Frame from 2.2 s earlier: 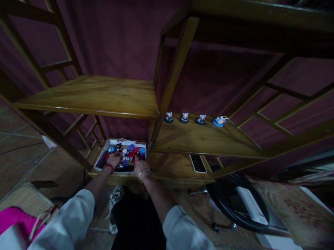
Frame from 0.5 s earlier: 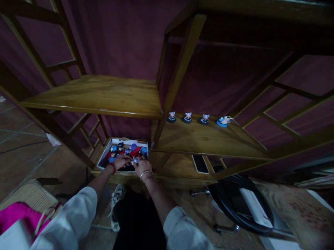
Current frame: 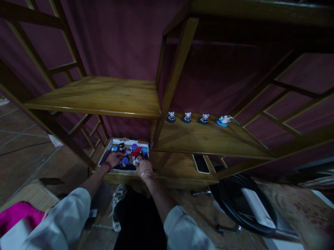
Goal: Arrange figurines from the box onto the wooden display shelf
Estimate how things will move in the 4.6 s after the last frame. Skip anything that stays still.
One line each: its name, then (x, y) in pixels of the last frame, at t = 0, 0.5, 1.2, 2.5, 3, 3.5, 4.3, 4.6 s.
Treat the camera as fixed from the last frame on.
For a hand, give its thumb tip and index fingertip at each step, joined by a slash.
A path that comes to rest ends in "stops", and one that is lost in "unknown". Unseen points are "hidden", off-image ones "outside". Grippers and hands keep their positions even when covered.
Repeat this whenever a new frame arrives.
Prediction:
small purple and white figurine: (136, 161) (136, 161) (136, 161) (141, 162) (144, 166) (150, 172) (157, 177) (159, 177)
round purple figurine base: (125, 160) (125, 160) (123, 158) (131, 162) (134, 170) (140, 176) (147, 179) (149, 181)
left hand: (122, 157)/(124, 157) (123, 161)/(124, 158) (123, 159)/(121, 158) (130, 162)/(128, 162) (137, 168)/(131, 167) (139, 176)/(136, 173) (148, 179)/(149, 173) (149, 180)/(150, 175)
right hand: (137, 162)/(138, 159) (136, 162)/(138, 159) (137, 162)/(138, 159) (140, 164)/(140, 158) (143, 168)/(142, 161) (147, 175)/(148, 167) (155, 182)/(155, 171) (157, 182)/(156, 170)

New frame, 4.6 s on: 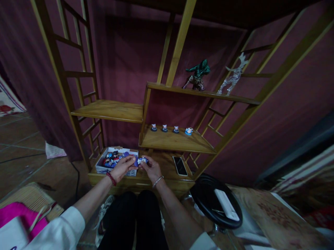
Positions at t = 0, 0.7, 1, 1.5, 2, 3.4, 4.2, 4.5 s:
small purple and white figurine: (142, 160) (143, 161) (144, 160) (145, 160) (148, 159) (151, 162) stops
round purple figurine base: (136, 161) (137, 163) (138, 162) (139, 162) (141, 161) (145, 165) stops
left hand: (136, 159)/(137, 159) (138, 158)/(138, 160) (138, 158)/(139, 159) (139, 156)/(141, 161) (141, 154)/(142, 159) (144, 158)/(146, 160) (142, 160)/(144, 161) (144, 163)/(144, 163)
right hand: (141, 162)/(141, 157) (142, 163)/(141, 158) (143, 163)/(143, 157) (145, 162)/(145, 156) (147, 161)/(147, 155) (150, 165)/(148, 159) stops

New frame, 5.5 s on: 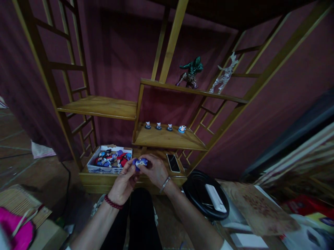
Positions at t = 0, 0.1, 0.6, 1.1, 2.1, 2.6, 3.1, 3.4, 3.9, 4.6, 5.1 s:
small purple and white figurine: (141, 162) (141, 162) (139, 164) (139, 163) (139, 169) (141, 168) (139, 167) (141, 169) (145, 169) (153, 168) (154, 167)
round purple figurine base: (136, 165) (136, 164) (135, 169) (135, 167) (136, 174) (139, 174) (137, 173) (139, 175) (144, 175) (151, 174) (153, 173)
left hand: (137, 166)/(135, 159) (136, 166)/(135, 159) (133, 168)/(134, 164) (132, 168)/(133, 165) (133, 170)/(135, 172) (135, 170)/(137, 171) (134, 168)/(136, 170) (136, 170)/(138, 172) (141, 170)/(144, 172) (147, 170)/(150, 171) (149, 169)/(152, 170)
right hand: (140, 165)/(138, 160) (140, 164)/(138, 160) (139, 168)/(135, 164) (138, 167)/(137, 159) (137, 172)/(135, 167) (140, 172)/(137, 165) (140, 171)/(137, 163) (141, 172)/(139, 165) (146, 172)/(144, 164) (153, 171)/(151, 163) (154, 170)/(153, 164)

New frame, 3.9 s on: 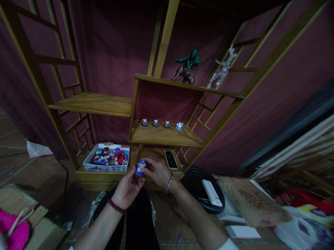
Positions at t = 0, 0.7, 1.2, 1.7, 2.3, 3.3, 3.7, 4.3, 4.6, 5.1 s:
small purple and white figurine: (141, 166) (148, 165) (149, 164) (151, 156) (154, 147) (151, 131) (149, 129) (147, 125) stops
round purple figurine base: (139, 172) (147, 171) (149, 170) (151, 161) (154, 152) (151, 135) (149, 132) (147, 129) stops
left hand: (136, 167)/(139, 169) (143, 167)/(146, 168) (145, 167)/(147, 167) (147, 158)/(150, 159) (153, 152)/(152, 150) (149, 141)/(151, 134) (148, 139)/(150, 132) (146, 135)/(148, 129) (146, 134)/(148, 129) (145, 133)/(145, 129)
right hand: (141, 169)/(140, 162) (149, 169)/(146, 160) (150, 167)/(149, 161) (152, 160)/(151, 154) (154, 150)/(153, 146) (150, 134)/(150, 132) (149, 131)/(148, 129) (146, 129)/(146, 127) (146, 129)/(145, 127) (144, 128)/(144, 125)

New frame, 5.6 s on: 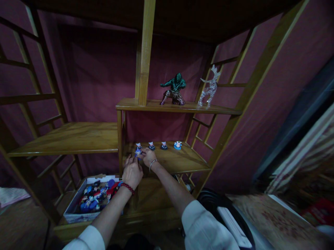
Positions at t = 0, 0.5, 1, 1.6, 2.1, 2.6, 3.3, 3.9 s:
right hand: (137, 156)/(136, 151) (145, 154)/(141, 149) (141, 151)/(142, 149) (140, 151)/(142, 150) (139, 150)/(142, 150) (145, 151)/(146, 151) (147, 152)/(147, 152) (146, 162)/(140, 151)

